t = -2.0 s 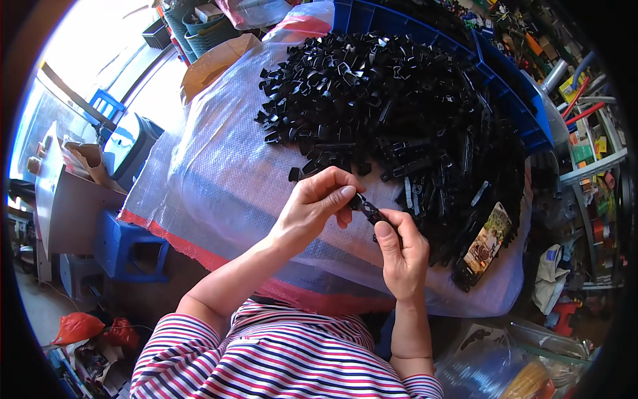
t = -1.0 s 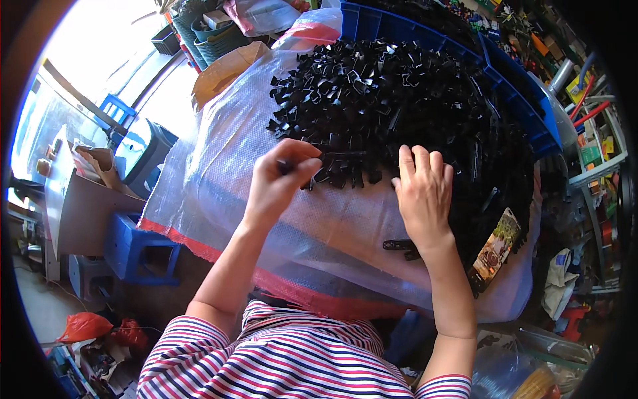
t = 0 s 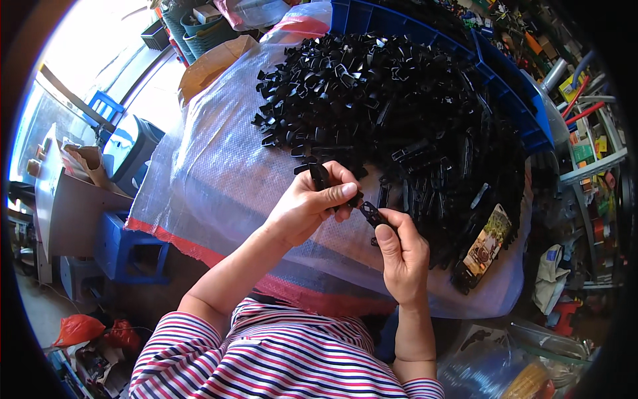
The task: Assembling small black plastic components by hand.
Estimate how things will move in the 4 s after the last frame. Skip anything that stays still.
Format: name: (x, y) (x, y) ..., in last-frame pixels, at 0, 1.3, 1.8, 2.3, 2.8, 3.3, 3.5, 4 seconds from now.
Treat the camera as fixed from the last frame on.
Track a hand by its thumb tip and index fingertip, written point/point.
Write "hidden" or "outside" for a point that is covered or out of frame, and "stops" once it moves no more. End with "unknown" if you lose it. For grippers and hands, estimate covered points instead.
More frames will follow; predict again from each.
black plastic clip assembly: (319, 178) (300, 177) (327, 188) (331, 189) (318, 196) (320, 192) (322, 197) (315, 212)
long black plastic piece: hidden (397, 202) (377, 222) (377, 222) (365, 218) (368, 220) (368, 220) (358, 225)
left hand: (351, 184)/(355, 185) (295, 180)/(298, 165) (358, 194)/(360, 194) (365, 199)/(364, 198) (350, 200)/(350, 196) (353, 195)/(352, 194) (355, 199)/(353, 198) (347, 204)/(345, 199)
right hand: (381, 226)/(380, 213) (385, 200)/(393, 186) (373, 232)/(383, 212) (387, 233)/(386, 226) (366, 223)/(371, 220) (374, 230)/(376, 222) (373, 230)/(376, 222) (350, 221)/(355, 224)

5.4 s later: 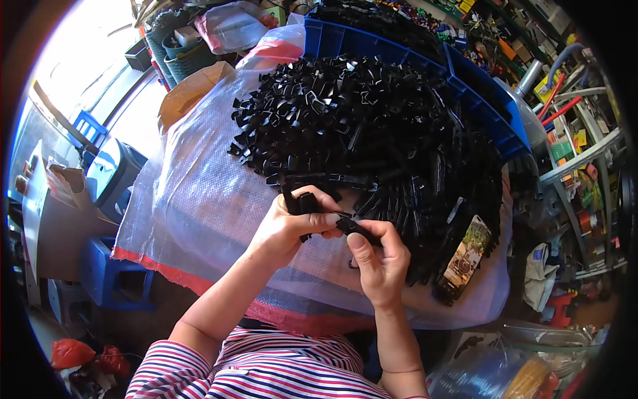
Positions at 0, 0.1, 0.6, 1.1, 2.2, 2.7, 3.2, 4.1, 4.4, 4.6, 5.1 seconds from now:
black plastic clip assembly: (299, 203) (302, 204) (302, 193) (302, 200) (346, 226) hidden hidden hidden hidden hidden hidden
black plastic clip assembly: hidden hidden hidden hidden hidden hidden hidden (343, 242) (355, 246) (347, 244) (349, 242)
small black plastic cap: hidden hidden hidden hidden hidden hidden hidden (329, 224) (335, 225) (335, 230) (339, 232)
left hand: (334, 223)/(334, 210) (337, 218)/(337, 211) (333, 197)/(331, 194) (343, 207)/(333, 201) (312, 240)/(359, 234) (280, 205)/(296, 191) (280, 184)/(281, 173) (319, 214)/(333, 213) (325, 212)/(336, 212) (331, 222)/(339, 218) (337, 227)/(343, 223)
right hand: (350, 238)/(356, 229) (351, 241)/(355, 234) (372, 234)/(368, 224) (362, 236)/(363, 227) (326, 251)/(366, 205) (524, 67)/(512, 84) (361, 192)/(359, 177) (338, 251)/(343, 236) (360, 256)/(357, 248) (352, 255)/(354, 250) (355, 252)/(353, 253)

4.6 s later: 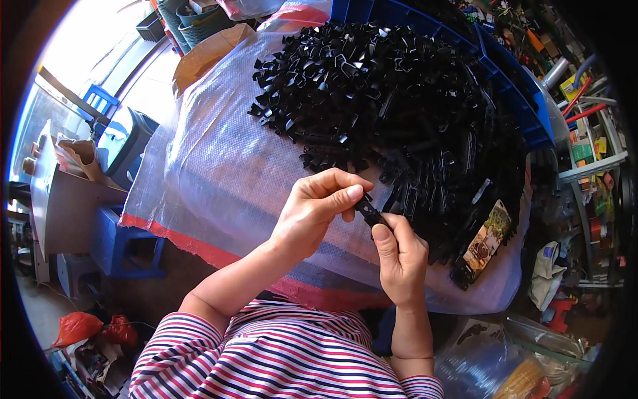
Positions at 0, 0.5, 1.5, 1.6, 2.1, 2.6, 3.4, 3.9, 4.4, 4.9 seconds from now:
black plastic clip assembly: (372, 214) (374, 212) (370, 212) (370, 212) (335, 187) (298, 170) (317, 189) (316, 191) (317, 198) (296, 205)
long black plastic piece: hidden hidden hidden hidden hidden (387, 171) (384, 222) (377, 226) (369, 221) (334, 202)
left hand: (358, 189)/(366, 186) (364, 195)/(370, 191) (355, 188)/(361, 187) (355, 189)/(361, 189) (332, 184)/(347, 180) (299, 169)/(299, 152) (350, 191)/(357, 193) (350, 191)/(355, 190) (354, 195)/(353, 194) (325, 198)/(340, 196)
right hand: (376, 226)/(378, 222) (380, 224)/(376, 225) (376, 221)/(376, 228) (376, 222)/(376, 229) (343, 199)/(348, 201) (377, 179)/(385, 160) (367, 229)/(376, 207) (369, 229)/(376, 212) (375, 230)/(374, 223) (346, 212)/(345, 211)

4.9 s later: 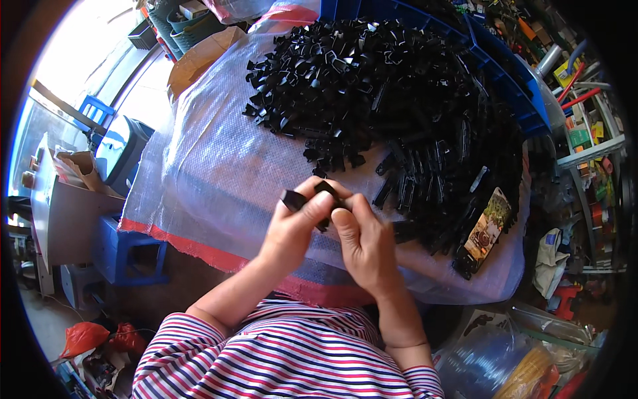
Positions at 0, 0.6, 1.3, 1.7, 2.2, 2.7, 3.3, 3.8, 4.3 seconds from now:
black plastic clip assembly: (294, 200) (283, 177) (297, 183) (315, 183) (325, 194) (327, 185) (326, 181) (326, 193) (306, 184)
long black plastic piece: hidden hidden (352, 208) (355, 215) (370, 213) (383, 215) (376, 211) (365, 210) (355, 192)
left hand: (323, 193)/(337, 190) (310, 171)/(308, 158) (305, 181)/(309, 169) (319, 181)/(316, 168) (340, 210)/(344, 195) (358, 201)/(356, 191) (359, 189)/(355, 181) (356, 195)/(351, 190) (327, 168)/(343, 164)
right hand: (344, 206)/(343, 206) (386, 211)/(380, 198) (354, 217)/(355, 199) (357, 221)/(364, 209) (350, 218)/(370, 195) (349, 218)/(369, 195) (383, 222)/(383, 215) (372, 219)/(374, 218) (347, 196)/(358, 189)

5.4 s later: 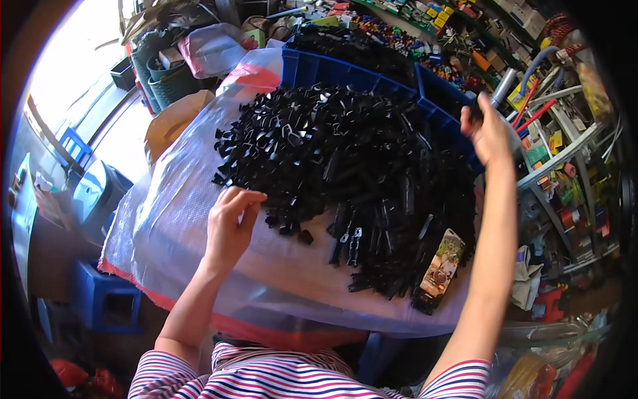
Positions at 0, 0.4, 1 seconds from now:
left hand: (254, 202)/(261, 195) (232, 192)/(235, 180) (243, 213)/(245, 198)
right hand: (483, 98)/(470, 103) (345, 187)/(339, 174) (312, 267)/(312, 249)

